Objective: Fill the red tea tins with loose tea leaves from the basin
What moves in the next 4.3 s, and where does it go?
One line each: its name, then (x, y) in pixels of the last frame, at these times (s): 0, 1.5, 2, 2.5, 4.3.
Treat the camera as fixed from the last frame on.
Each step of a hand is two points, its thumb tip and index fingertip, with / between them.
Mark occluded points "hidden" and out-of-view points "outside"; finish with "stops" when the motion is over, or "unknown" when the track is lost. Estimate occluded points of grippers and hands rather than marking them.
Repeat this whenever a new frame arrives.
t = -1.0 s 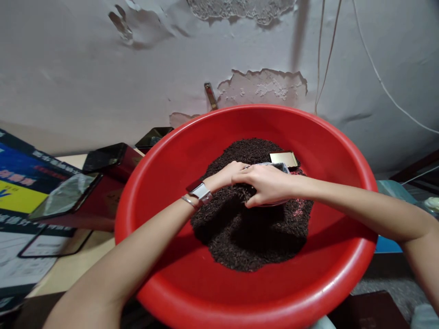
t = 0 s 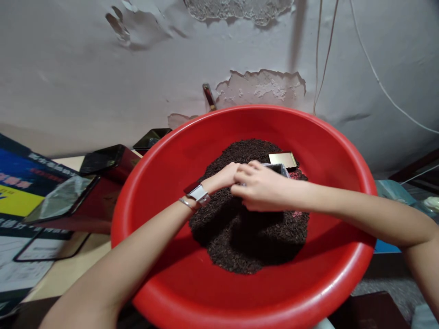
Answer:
right hand: (244, 200)/(236, 195) (255, 273)/(251, 239) unknown

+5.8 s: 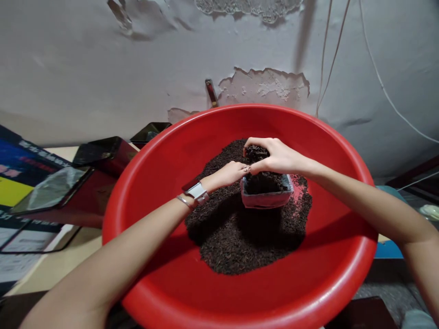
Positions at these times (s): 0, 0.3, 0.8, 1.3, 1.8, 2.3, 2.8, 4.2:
clear plastic liner bag: (266, 192) (266, 192) (266, 192) (266, 192) (266, 192) (266, 192) (266, 188) (265, 164)
right hand: (250, 169)/(242, 158) (254, 166)/(246, 158) (255, 163)/(251, 157) (260, 173)/(259, 169) (272, 138)/(269, 140) (271, 150)/(277, 155) (265, 167)/(274, 169) (279, 195)/(270, 179)

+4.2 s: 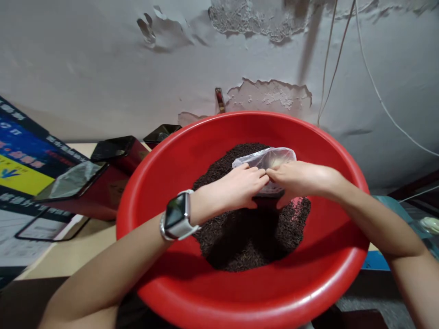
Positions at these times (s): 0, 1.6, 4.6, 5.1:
right hand: (278, 196)/(270, 181) (288, 193)/(291, 199) (292, 144)/(293, 138) (270, 175)/(270, 165)

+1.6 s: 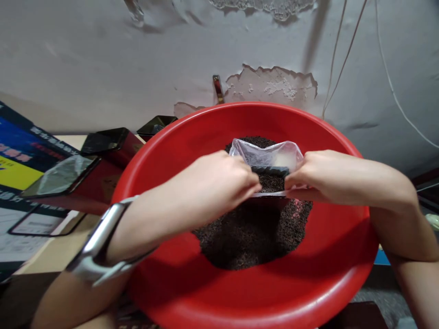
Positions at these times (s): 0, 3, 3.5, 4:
clear plastic liner bag: (268, 166) hidden (274, 170) (267, 182)
right hand: (294, 193)/(296, 199) (297, 139)/(298, 132) (273, 172)/(272, 161) (271, 175)/(249, 171)

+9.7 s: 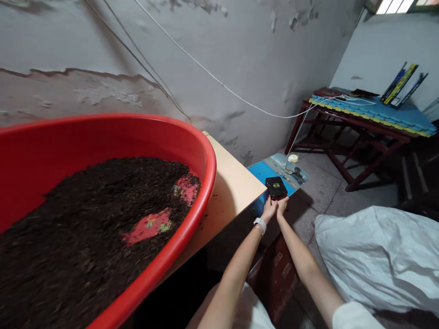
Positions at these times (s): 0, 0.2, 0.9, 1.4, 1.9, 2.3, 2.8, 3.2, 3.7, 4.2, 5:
red tea tin: (281, 190) (275, 183) hidden hidden hidden hidden hidden hidden hidden hidden hidden
red tea tin: hidden hidden hidden hidden hidden hidden (92, 222) (83, 217) (60, 224) (82, 220) (86, 218)
black tin lid with gold inside: hidden hidden hidden hidden hidden hidden (71, 189) (70, 189) (70, 191) (85, 196) (49, 171)
clear plastic liner bag: hidden hidden hidden hidden hidden hidden (82, 193) (88, 199) (92, 205) (100, 208) (116, 203)

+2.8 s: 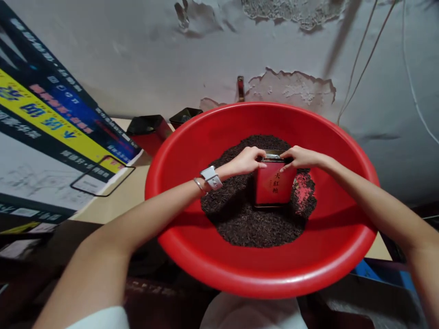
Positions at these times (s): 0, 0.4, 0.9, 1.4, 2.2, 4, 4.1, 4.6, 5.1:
black tin lid with gold inside: (273, 154) (273, 153) (279, 157) (276, 161) (295, 147) hidden hidden hidden hidden
clear plastic liner bag: (273, 157) (271, 162) (275, 168) (268, 168) (275, 171) (270, 164) (271, 163) (276, 162) (274, 155)
left hand: (265, 165)/(264, 163) (262, 177)/(262, 173) (270, 167)/(272, 166) (263, 165)/(265, 160) (263, 167)/(266, 166) (265, 170)/(265, 172) (265, 170)/(263, 174) (257, 167)/(262, 165) (260, 174)/(267, 145)
right hand: (280, 170)/(289, 166) (275, 163)/(287, 168) (277, 160)/(279, 163) (264, 179)/(273, 179) (299, 127)/(310, 134) unknown

